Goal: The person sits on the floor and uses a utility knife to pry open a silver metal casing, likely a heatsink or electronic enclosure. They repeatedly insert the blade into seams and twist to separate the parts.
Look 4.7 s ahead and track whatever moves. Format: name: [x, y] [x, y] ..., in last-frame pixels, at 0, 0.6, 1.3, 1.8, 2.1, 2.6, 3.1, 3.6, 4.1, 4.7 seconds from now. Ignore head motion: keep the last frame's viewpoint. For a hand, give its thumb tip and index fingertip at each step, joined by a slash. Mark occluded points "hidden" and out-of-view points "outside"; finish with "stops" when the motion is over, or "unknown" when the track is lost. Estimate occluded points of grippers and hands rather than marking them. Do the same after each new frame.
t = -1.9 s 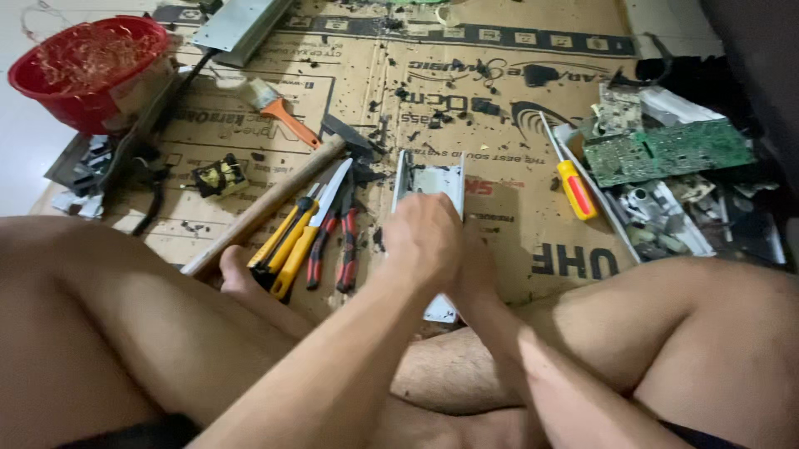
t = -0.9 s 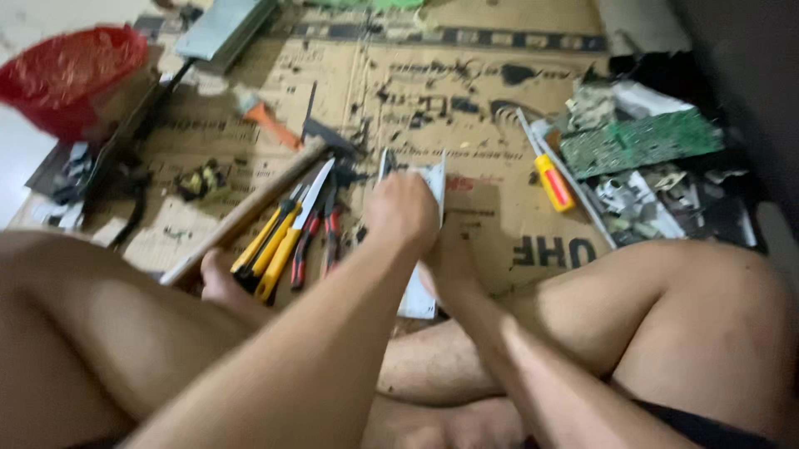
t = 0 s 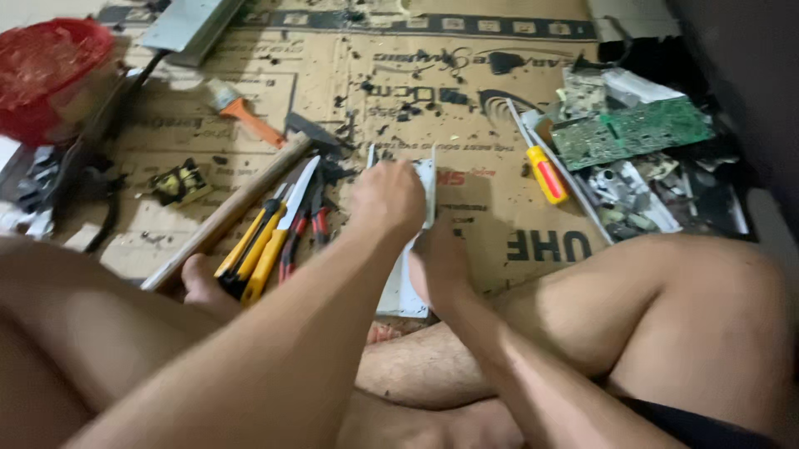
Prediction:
silver metal casing: [406, 243] [406, 240] [414, 231] [400, 230] [389, 239] [414, 240] [410, 241] [414, 234] [407, 233] [401, 232]
thin metal prying tool: [386, 157] [381, 157] [368, 163] [357, 169] [349, 173] [322, 243] [325, 242] [345, 240] [355, 214] [366, 185]
left hand: [403, 192]/[405, 202] [401, 182]/[401, 197] [410, 191]/[409, 200] [427, 199]/[417, 206] [350, 217]/[342, 182] [356, 272]/[339, 262] [357, 268]/[345, 263] [383, 260]/[373, 266] [366, 222]/[377, 218] [374, 215]/[380, 228]
right hand: [416, 241]/[425, 237] [419, 237]/[426, 237] [413, 237]/[420, 236] [408, 253]/[422, 241] [375, 261]/[428, 214] [407, 178]/[402, 163] [427, 170]/[440, 152] [434, 226]/[440, 177] [403, 227]/[413, 155] [406, 216]/[409, 158]

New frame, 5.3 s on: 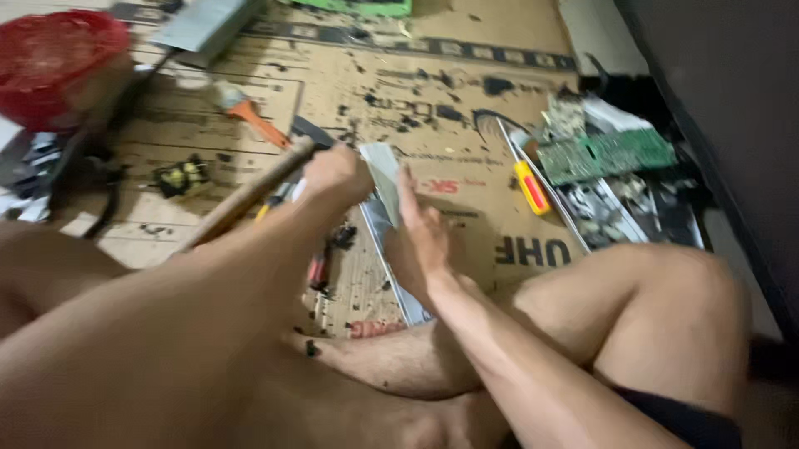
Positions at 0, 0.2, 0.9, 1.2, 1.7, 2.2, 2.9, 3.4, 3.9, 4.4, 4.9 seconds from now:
silver metal casing: [393, 231] [411, 232] [419, 232] [426, 232] [418, 233] [396, 223] [396, 223] [399, 226] [399, 229] [416, 226] [415, 232]
thin metal prying tool: [380, 191] [381, 191] [374, 179] [370, 174] [365, 166] [336, 183] [279, 165] [327, 185] [340, 227] [353, 214] [366, 202]
left hand: [367, 180]/[358, 189] [397, 220]/[400, 218] [389, 180]/[399, 190] [402, 202]/[397, 214] [363, 191]/[364, 204] [356, 211]/[342, 204] [307, 194]/[310, 203] [335, 211]/[324, 201] [349, 246]/[356, 247] [374, 243]/[378, 246] [392, 224]/[385, 226]
right hand: [419, 209]/[436, 186] [409, 228]/[422, 170] [421, 176]/[441, 181] [436, 222]/[440, 169] [433, 233]/[436, 175] [426, 223]/[401, 173] [418, 223]/[405, 185] [415, 223]/[408, 189] [416, 233]/[423, 214] [430, 232]/[445, 198] [433, 226]/[428, 173]

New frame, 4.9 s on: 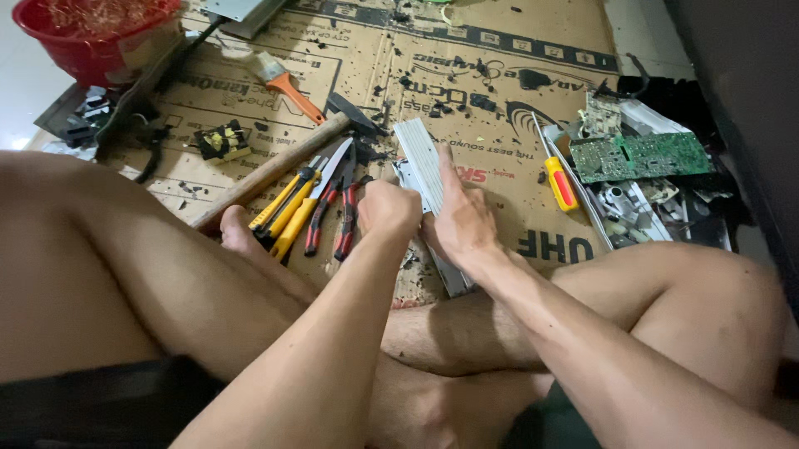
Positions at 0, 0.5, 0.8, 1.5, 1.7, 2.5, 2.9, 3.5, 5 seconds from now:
thin metal prying tool: [384, 174] [397, 164] hidden hidden hidden hidden hidden hidden hidden
left hand: [408, 199]/[400, 202] [397, 194]/[397, 198] [397, 195]/[401, 195] [398, 184]/[399, 189] [399, 189]/[401, 195] [399, 193]/[394, 197] [399, 200]/[391, 193] [393, 182]/[394, 188] [385, 185]/[388, 192]
right hand: [450, 201]/[448, 148] [449, 200]/[448, 150] [437, 213]/[444, 147] [448, 209]/[451, 146] [443, 190]/[450, 148] [438, 205]/[443, 139] [437, 209]/[446, 141] [438, 203]/[443, 142] [429, 211]/[442, 148]

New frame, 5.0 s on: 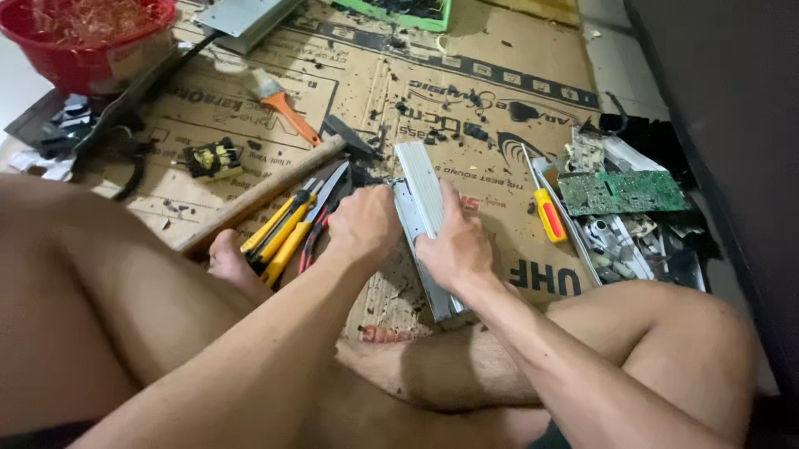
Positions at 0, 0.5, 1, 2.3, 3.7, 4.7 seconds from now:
silver metal casing: [427, 227] [427, 227] [426, 230] [407, 232] [409, 229] [396, 241]
left hand: [383, 211]/[385, 218] [390, 209]/[390, 215] [389, 206]/[389, 214] [343, 205]/[335, 210] [355, 198]/[345, 203] [333, 218]/[331, 205]
right hand: [428, 240]/[442, 178] [440, 237]/[445, 181] [441, 238]/[449, 185] [427, 237]/[430, 206] [419, 244]/[440, 220] [405, 248]/[423, 229]

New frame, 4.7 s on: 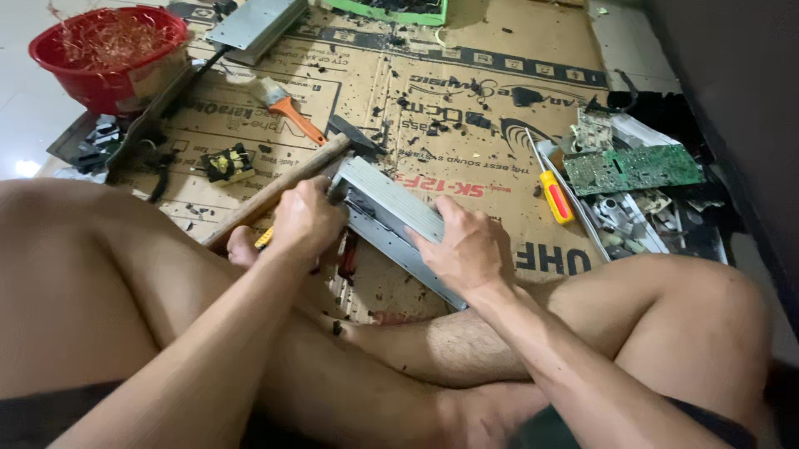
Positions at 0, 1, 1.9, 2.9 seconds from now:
silver metal casing: [399, 227] [401, 230] [445, 218] [442, 219]
thin metal prying tool: [336, 182] [319, 178] hidden [417, 181]
left hand: [341, 210]/[339, 199] [329, 219]/[324, 210] [425, 220]/[427, 222] [421, 197]/[430, 202]
right hand: [409, 233]/[425, 214] [409, 230]/[426, 217] [448, 232]/[468, 192] [445, 230]/[455, 169]

